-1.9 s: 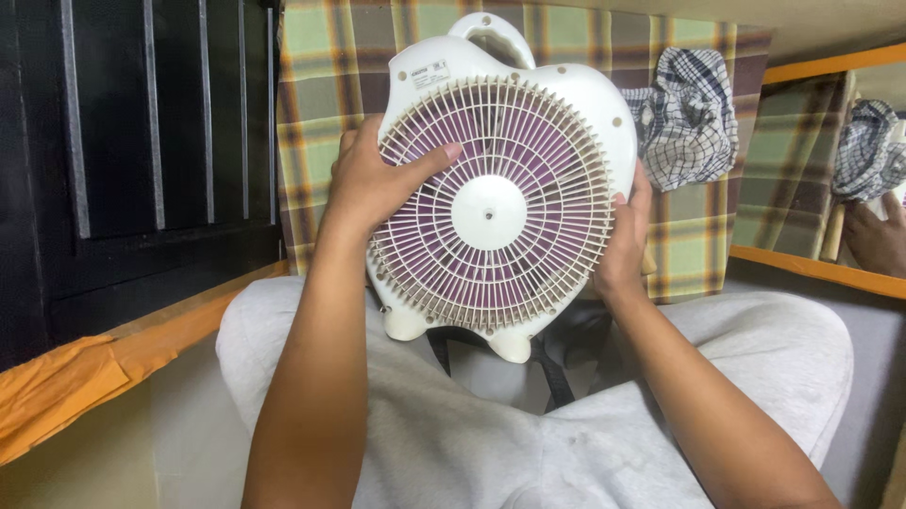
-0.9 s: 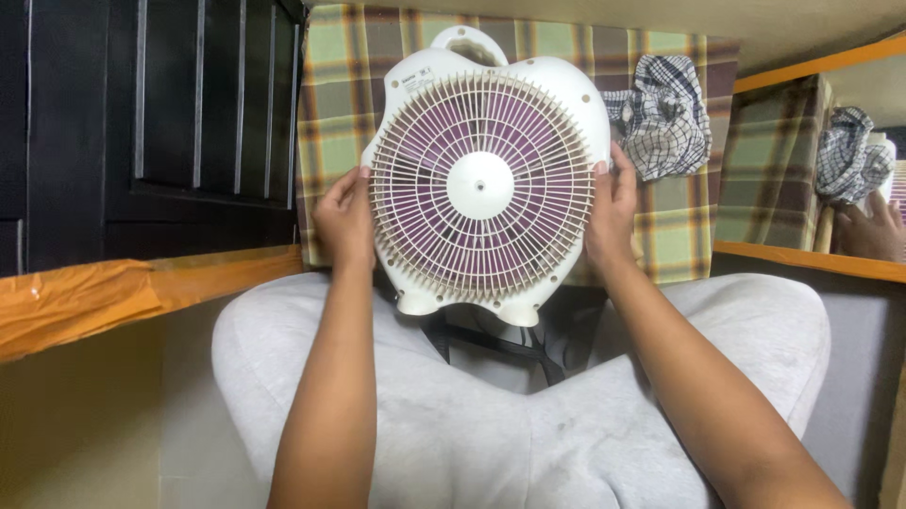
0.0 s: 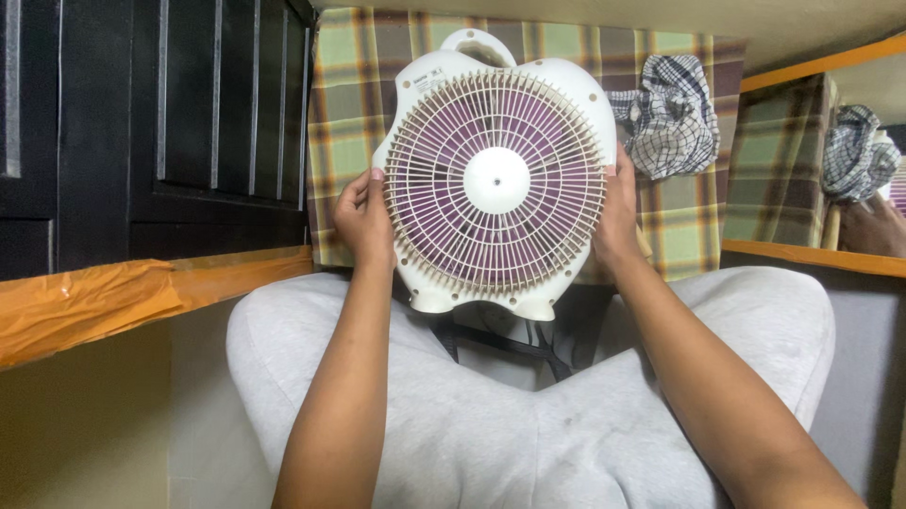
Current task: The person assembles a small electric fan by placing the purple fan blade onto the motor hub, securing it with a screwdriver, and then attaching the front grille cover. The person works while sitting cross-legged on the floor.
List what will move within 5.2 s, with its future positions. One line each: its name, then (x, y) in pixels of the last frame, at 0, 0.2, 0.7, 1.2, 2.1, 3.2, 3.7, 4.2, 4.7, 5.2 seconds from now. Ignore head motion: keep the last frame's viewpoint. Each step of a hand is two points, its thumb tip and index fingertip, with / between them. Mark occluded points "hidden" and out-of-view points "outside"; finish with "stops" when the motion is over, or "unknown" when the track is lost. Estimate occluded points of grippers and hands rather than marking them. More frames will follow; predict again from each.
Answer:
left hand: (375, 173)/(379, 170) (374, 169)/(379, 172) (382, 172)/(391, 168) (378, 166)/(402, 162) (409, 179)/(402, 155) (409, 174)/(401, 160) (401, 155)/(420, 158) (391, 152)/(414, 161) (386, 148)/(410, 160) (408, 171)/(397, 158)
right hand: (612, 163)/(605, 144) (616, 163)/(583, 166) (620, 156)/(586, 160) (634, 150)/(592, 162) (637, 160)/(595, 168) (618, 148)/(581, 164) (633, 150)/(594, 164) (627, 156)/(589, 168) (621, 159)/(587, 171) (622, 134)/(584, 138)

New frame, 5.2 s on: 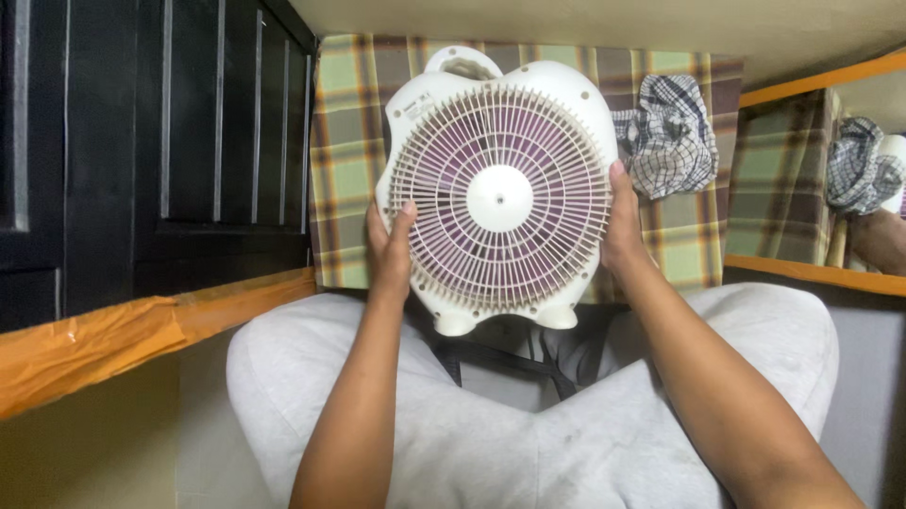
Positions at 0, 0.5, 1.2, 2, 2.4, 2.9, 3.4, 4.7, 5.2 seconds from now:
white electric fan with purple blades: (500, 195) (500, 196) (502, 199) (492, 204) (482, 199) (487, 212) (485, 211) (480, 199) (483, 198)
left hand: (412, 205)/(400, 191) (418, 210)/(376, 186) (454, 216)/(396, 187) (432, 218)/(411, 216) (415, 242)/(416, 249) (420, 248)/(424, 266) (436, 292)/(398, 270) (424, 299)/(391, 247) (425, 293)/(385, 246)
right hand: (621, 165)/(584, 167) (618, 163)/(580, 176) (614, 171)/(585, 178) (610, 172)/(583, 181) (604, 188)/(586, 199) (557, 287)/(550, 273) (547, 287)/(542, 279) (543, 274)/(531, 278) (547, 268)/(534, 272)

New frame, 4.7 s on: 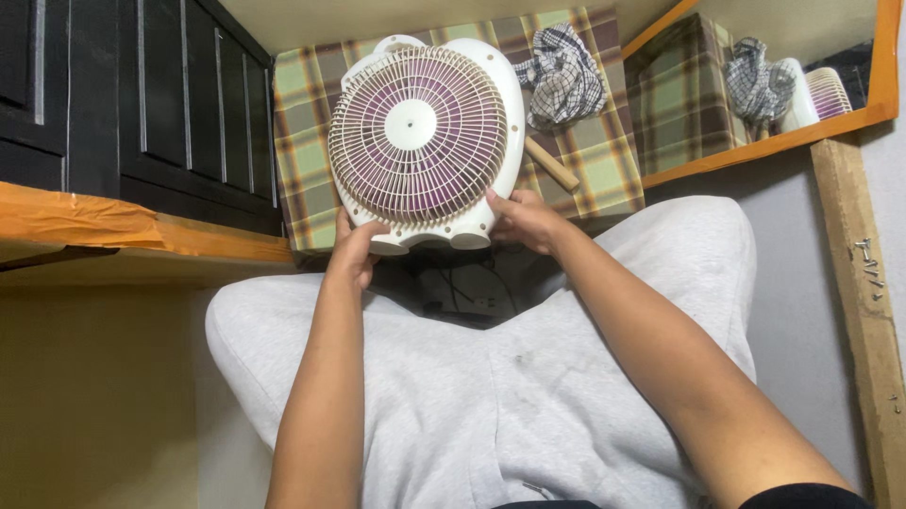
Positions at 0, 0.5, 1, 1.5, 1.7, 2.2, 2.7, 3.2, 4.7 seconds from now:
white electric fan with purple blades: (419, 136) (421, 134) (420, 132) (420, 131) (421, 130) (406, 120) (385, 117) (403, 122) (411, 133)
left hand: (386, 231)/(354, 199) (385, 222)/(348, 198) (387, 224)/(350, 200) (386, 223)/(349, 197) (384, 220)/(346, 195) (351, 203)/(329, 188) (302, 191)/(308, 174) (331, 194)/(322, 182) (382, 180)/(356, 171)
right hand: (488, 192)/(483, 206) (492, 188)/(486, 201) (493, 188)/(485, 196) (492, 185)/(484, 196) (491, 185)/(483, 198) (480, 176)/(474, 194) (443, 180)/(448, 191) (465, 182)/(464, 193) (465, 186)/(515, 163)

